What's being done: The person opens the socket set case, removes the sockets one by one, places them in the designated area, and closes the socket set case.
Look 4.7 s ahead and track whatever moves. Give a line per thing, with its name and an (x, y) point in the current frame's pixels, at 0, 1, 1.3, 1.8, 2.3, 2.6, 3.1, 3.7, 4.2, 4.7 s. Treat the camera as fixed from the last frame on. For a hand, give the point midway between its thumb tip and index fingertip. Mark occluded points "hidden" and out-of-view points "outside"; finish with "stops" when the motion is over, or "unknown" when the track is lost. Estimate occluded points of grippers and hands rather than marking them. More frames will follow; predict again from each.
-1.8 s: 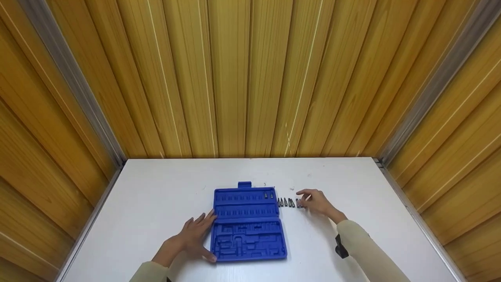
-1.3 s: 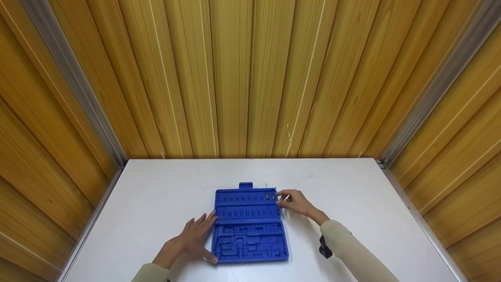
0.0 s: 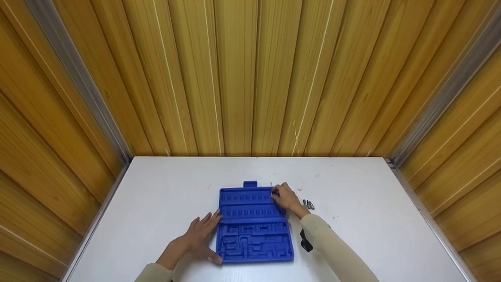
small metal bit socket: hidden hidden (272, 194) (276, 194) (280, 195) (286, 191) (298, 191) (312, 191) (318, 194) (316, 201)
right hand: (276, 196) (275, 196) (277, 196) (279, 195) (283, 195) (289, 193) (300, 194) (314, 194) (321, 197) (320, 204)

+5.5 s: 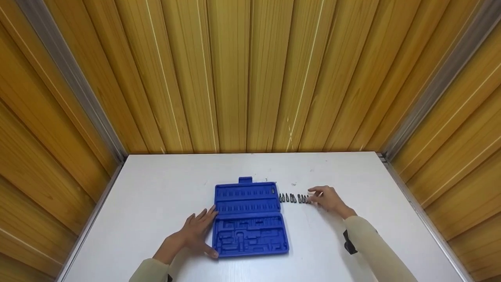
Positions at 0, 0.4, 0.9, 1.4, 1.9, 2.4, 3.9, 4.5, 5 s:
small metal bit socket: (273, 190) (273, 190) (273, 190) (274, 190) (274, 189) (275, 187) (282, 185) (302, 187) (310, 192)
right hand: (312, 197) (304, 193) (287, 190) (278, 192) (277, 193) (276, 193) (286, 185) (305, 188) (311, 196)

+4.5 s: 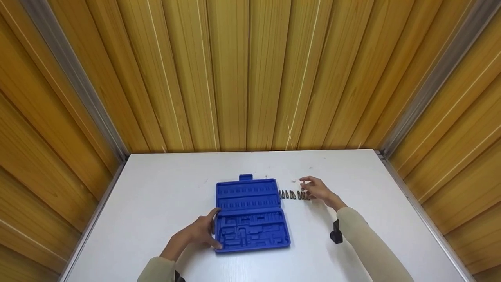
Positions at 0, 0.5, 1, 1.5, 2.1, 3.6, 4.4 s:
small metal bit socket: (302, 184) (309, 189) (313, 191) stops
left hand: (225, 229) (225, 229) (224, 229) (224, 228) (225, 229) (222, 201) (219, 192)
right hand: (304, 185) (311, 192) (315, 194) (316, 198) (317, 197) (285, 197) (279, 189)

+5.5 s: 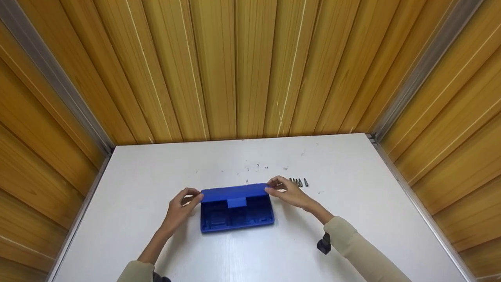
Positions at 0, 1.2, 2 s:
blue plastic socket set case: (236, 207) (237, 190) (235, 189)
right hand: (271, 191) (259, 186) (244, 190)

